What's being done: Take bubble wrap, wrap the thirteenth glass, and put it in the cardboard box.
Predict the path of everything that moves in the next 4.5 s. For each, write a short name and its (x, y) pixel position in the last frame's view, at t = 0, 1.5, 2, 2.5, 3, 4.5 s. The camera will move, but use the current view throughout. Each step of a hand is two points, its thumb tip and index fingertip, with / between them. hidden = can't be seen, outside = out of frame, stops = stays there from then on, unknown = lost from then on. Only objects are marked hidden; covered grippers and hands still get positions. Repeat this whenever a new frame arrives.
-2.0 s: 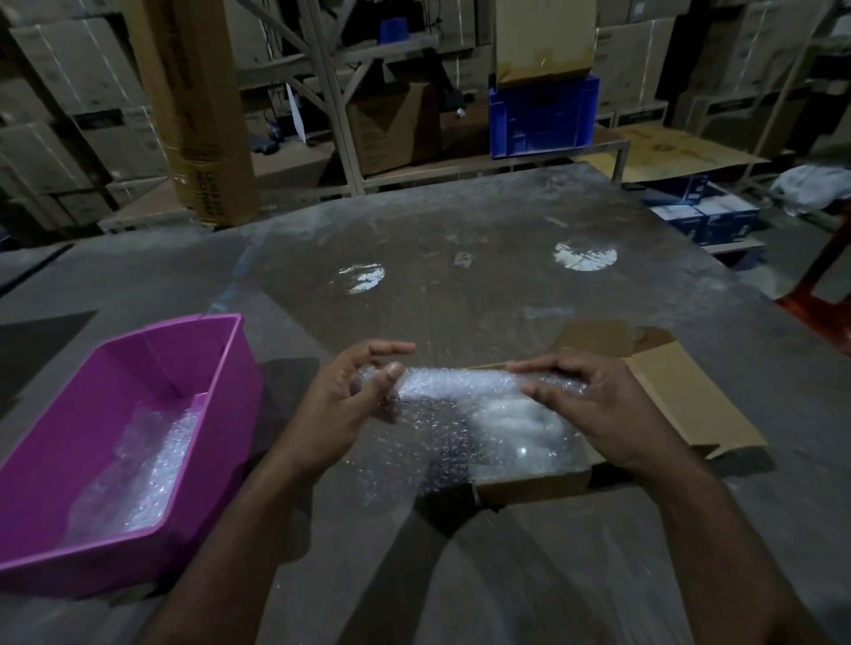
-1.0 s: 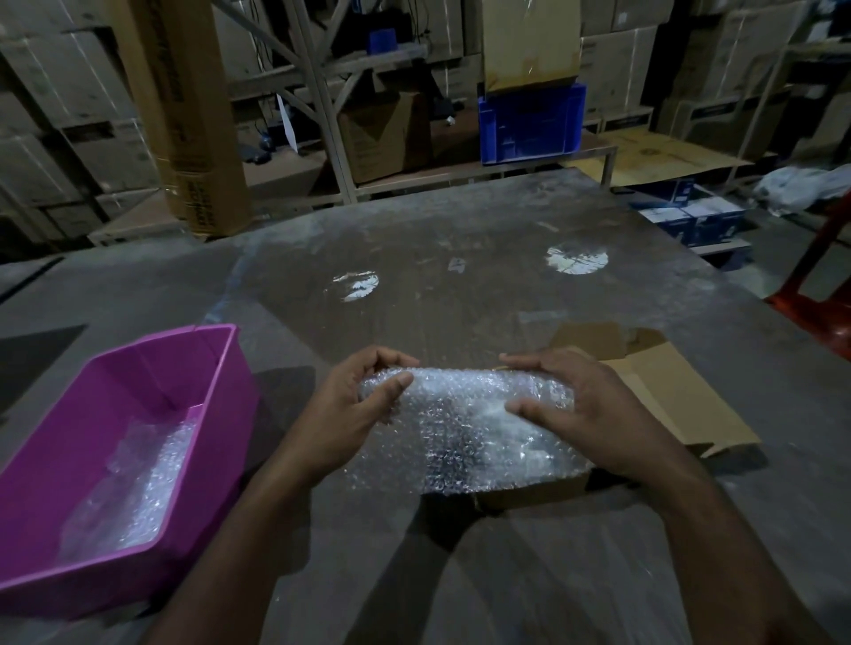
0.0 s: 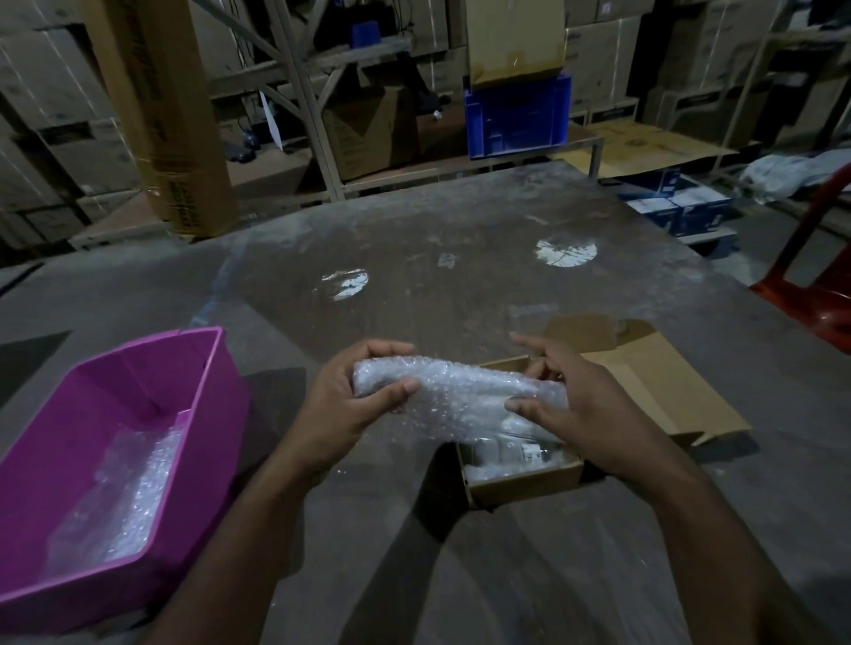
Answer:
clear bubble wrap sheet: (460, 394) (505, 352) (492, 387) (469, 416) (464, 424) (463, 426)
left hand: (417, 388)/(412, 353) (476, 371)/(452, 352) (457, 361)/(446, 354) (456, 379)/(457, 378) (459, 382)/(446, 388) (455, 400)/(454, 394)
right hand: (509, 402)/(504, 350) (551, 337)/(545, 334) (524, 402)/(505, 391) (473, 434)/(457, 406) (462, 446)/(464, 454) (470, 447)/(466, 442)

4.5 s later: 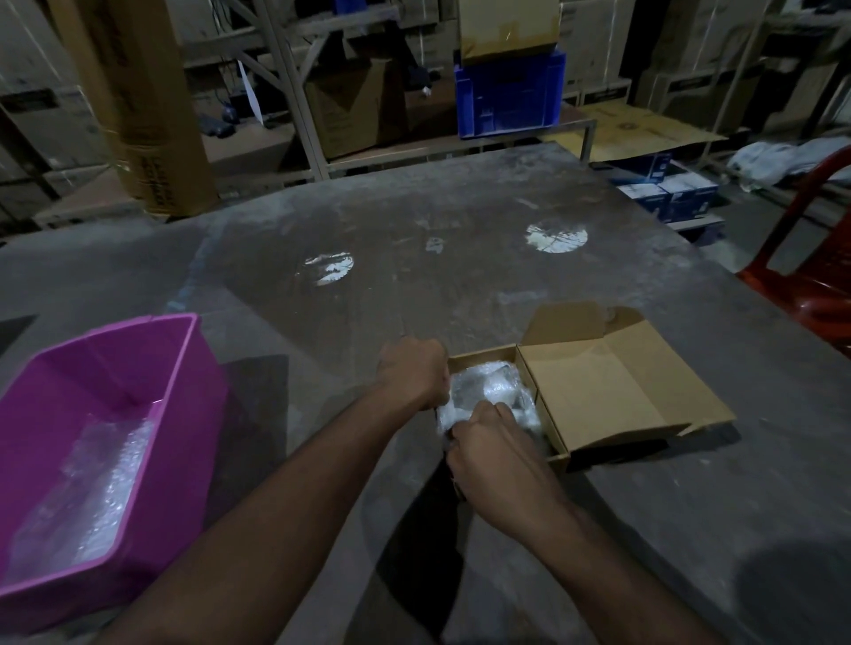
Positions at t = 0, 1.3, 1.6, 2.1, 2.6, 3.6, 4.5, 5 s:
clear bubble wrap sheet: (449, 418) (454, 431) (454, 436) (458, 438) (460, 448) (459, 447) hidden hidden
left hand: (441, 390)/(441, 384) (446, 414)/(451, 388) (451, 425)/(450, 383) (453, 424)/(455, 382) (457, 445)/(459, 371) (458, 444)/(459, 371) (456, 415)/(456, 375) (461, 404)/(463, 409)
right hand: (457, 440)/(452, 434) (458, 457)/(455, 450) (467, 447)/(458, 461) (475, 459)/(457, 449) (483, 454)/(478, 452) (524, 462)/(490, 473) (497, 401)/(486, 380) (511, 406)/(491, 409)

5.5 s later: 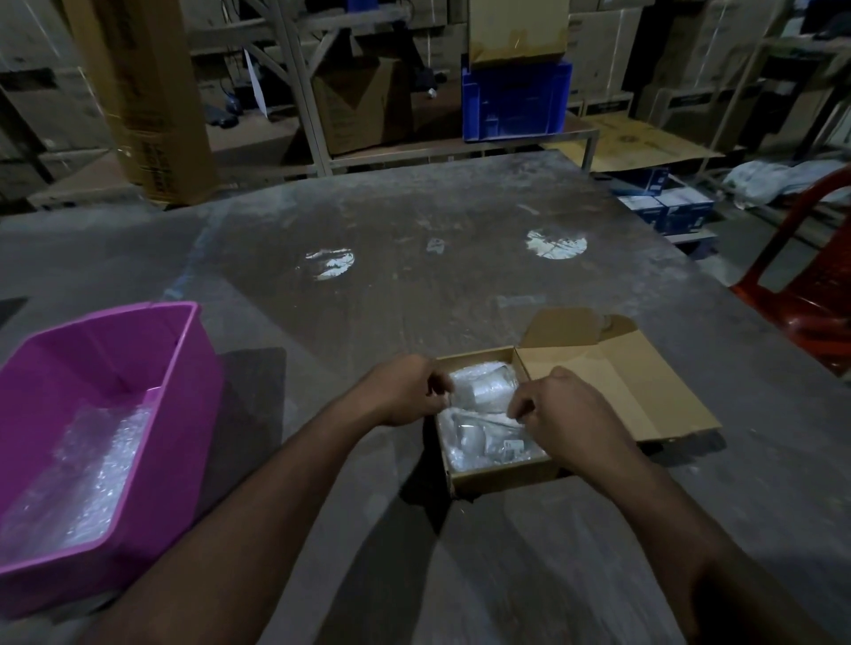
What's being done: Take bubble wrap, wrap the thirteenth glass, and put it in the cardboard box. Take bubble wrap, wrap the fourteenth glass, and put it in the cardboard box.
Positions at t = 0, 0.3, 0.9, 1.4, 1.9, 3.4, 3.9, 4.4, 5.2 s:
clear bubble wrap sheet: (97, 476) (97, 476) (97, 476) (97, 476) (97, 476) (105, 452) (119, 449) (97, 465) (178, 427)
left hand: (446, 398)/(453, 391) (431, 399)/(423, 409) (445, 398)/(431, 400) (409, 358)/(408, 368) (405, 390)/(397, 402) (80, 492)/(79, 453) (83, 534)/(105, 464) (73, 531)/(92, 449) (86, 362)/(119, 352)
right hand: (528, 408)/(503, 406) (495, 468)/(455, 472) (479, 466)/(452, 476) (476, 390)/(444, 385) (470, 402)/(446, 400) (122, 493)/(126, 488) (147, 494)/(159, 486) (139, 459)/(135, 458) (221, 389)/(242, 366)

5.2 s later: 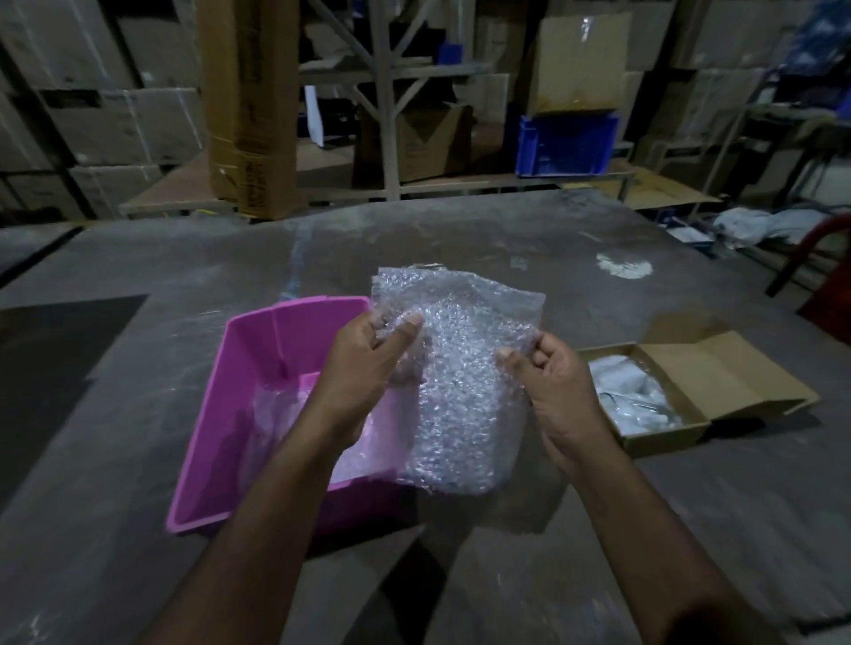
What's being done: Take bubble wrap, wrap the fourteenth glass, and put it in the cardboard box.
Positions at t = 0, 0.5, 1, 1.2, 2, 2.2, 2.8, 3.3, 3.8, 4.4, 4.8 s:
clear bubble wrap sheet: (459, 379) (583, 407) (621, 411) (638, 414) (658, 424) (652, 419) (639, 427) (622, 416) (634, 362) (677, 369) (680, 361)
left hand: (419, 321)/(418, 319) (535, 366)/(501, 361) (583, 381)/(578, 353) (604, 388)/(595, 373) (617, 393)/(625, 388) (629, 409)/(627, 387) (585, 378)/(608, 382) (607, 398)/(602, 380) (605, 343)/(600, 326) (627, 329)/(634, 324) (656, 354)/(649, 332)
right hand: (500, 348)/(502, 334) (651, 367)/(685, 385) (650, 378)/(651, 356) (654, 390)/(657, 368) (671, 404)/(662, 387) (663, 403)/(661, 392) (657, 391)/(645, 380) (644, 385)/(630, 381) (654, 342)/(650, 321) (701, 335)/(690, 312) (689, 356)/(683, 332)

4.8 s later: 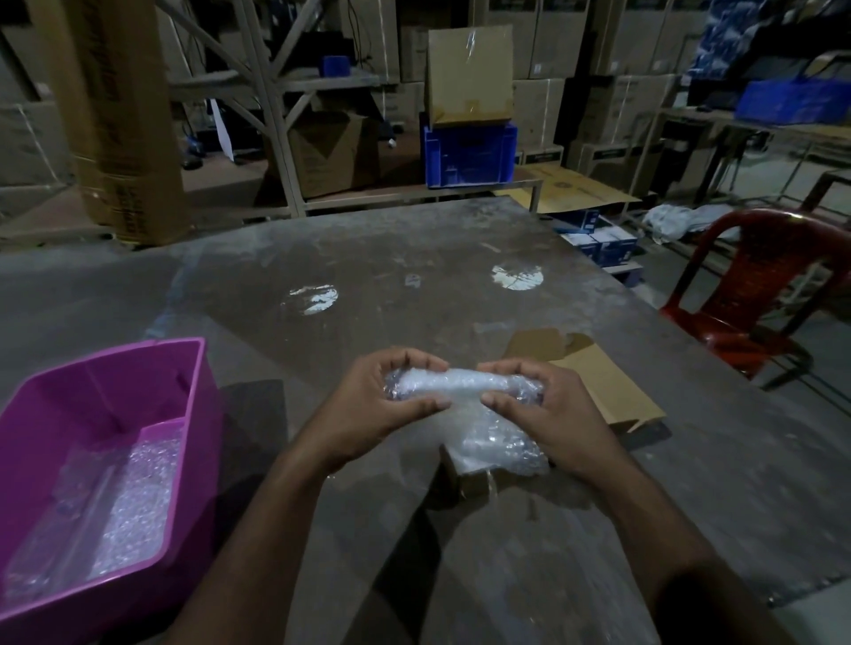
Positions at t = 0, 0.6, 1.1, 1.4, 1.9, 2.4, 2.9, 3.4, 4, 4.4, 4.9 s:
clear bubble wrap sheet: (472, 406) (466, 404) (470, 380) (482, 368) (497, 359) (516, 393) (515, 403) (516, 412) hidden hidden hidden
left hand: (445, 400)/(443, 375) (429, 368)/(444, 365) (461, 383)/(448, 377) (473, 366)/(476, 356) (505, 369)/(496, 358) (505, 375)/(504, 373) (511, 390)/(507, 385) stops
right hand: (484, 398)/(481, 371) (481, 386)/(476, 375) (485, 395)/(488, 342) (513, 369)/(498, 347) (522, 368)/(528, 378) (533, 407)/(529, 385) (523, 426)/(522, 416) (548, 479)/(546, 462) (539, 426)/(530, 426) (533, 441)/(537, 439) (543, 436)/(539, 448)

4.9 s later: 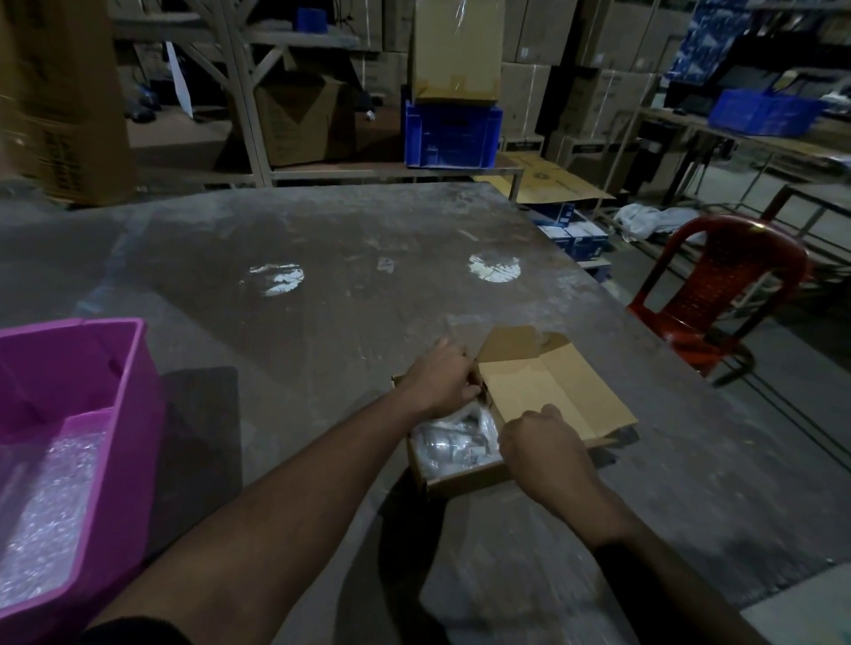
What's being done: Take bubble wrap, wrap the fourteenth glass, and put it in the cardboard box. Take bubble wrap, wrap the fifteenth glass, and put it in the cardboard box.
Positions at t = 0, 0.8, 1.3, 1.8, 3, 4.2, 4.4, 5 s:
left hand: (481, 387)/(477, 379) (470, 419)/(484, 415) (447, 402)/(460, 409) (346, 404)/(354, 408) (469, 464)/(486, 452) (42, 447)/(72, 436) outside outside
right hand: (515, 440)/(511, 452) (505, 450)/(500, 441) (502, 431)/(474, 421) (491, 404)/(479, 399) (494, 399)/(482, 389) (137, 468)/(99, 480) (38, 514)/(14, 516) (62, 516)/(32, 546)

